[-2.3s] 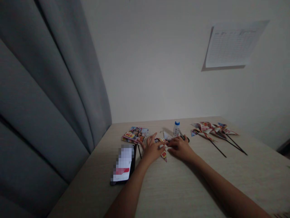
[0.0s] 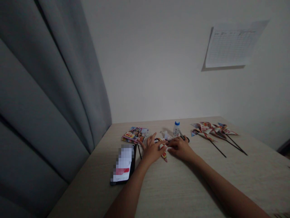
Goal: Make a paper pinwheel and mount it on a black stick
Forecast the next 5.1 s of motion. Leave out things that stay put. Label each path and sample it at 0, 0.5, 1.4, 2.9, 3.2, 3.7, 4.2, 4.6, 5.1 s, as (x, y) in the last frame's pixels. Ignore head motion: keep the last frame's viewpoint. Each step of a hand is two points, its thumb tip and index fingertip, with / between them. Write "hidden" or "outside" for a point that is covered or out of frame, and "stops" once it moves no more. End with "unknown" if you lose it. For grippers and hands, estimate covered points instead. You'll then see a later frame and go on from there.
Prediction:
glue bottle with blue top: (176, 128) (176, 128) (176, 128) (176, 128) (176, 128) (177, 129) (180, 126) (182, 131) (178, 135)
left hand: (165, 148)/(165, 142) (165, 149)/(166, 146) (164, 147)/(165, 146) (163, 154)/(162, 144) (160, 153)/(162, 145) (157, 153)/(163, 148) (157, 149)/(158, 142) (159, 150)/(159, 144) (159, 149)/(159, 142)
right hand: (169, 150)/(167, 147) (169, 150)/(167, 147) (169, 150)/(167, 147) (170, 148)/(167, 146) (177, 137)/(174, 135) (179, 136)/(173, 130) (185, 135)/(176, 126) (186, 135)/(179, 124) (175, 137)/(174, 131)

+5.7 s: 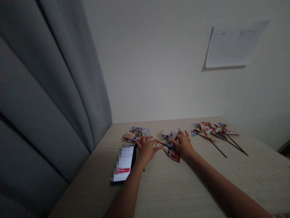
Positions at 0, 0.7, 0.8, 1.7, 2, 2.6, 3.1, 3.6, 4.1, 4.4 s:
glue bottle with blue top: (173, 138) (174, 136) (178, 131) (178, 130) (178, 129) (176, 129) stops
left hand: (159, 148)/(160, 143) (159, 148)/(160, 143) (159, 148)/(160, 143) (158, 148)/(159, 142) (157, 146)/(159, 141) (165, 148)/(162, 143) (166, 149)/(162, 140) (164, 147)/(163, 141) unknown
right hand: (169, 138)/(172, 142) (173, 135)/(174, 140) (176, 133)/(175, 137) unknown

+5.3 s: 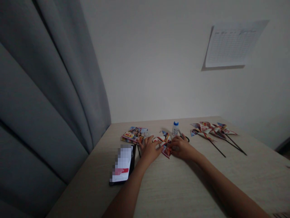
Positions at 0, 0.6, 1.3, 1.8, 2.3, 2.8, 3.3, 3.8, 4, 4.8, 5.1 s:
right hand: (172, 152)/(167, 149) (171, 146)/(170, 147) (170, 144)/(169, 145) stops

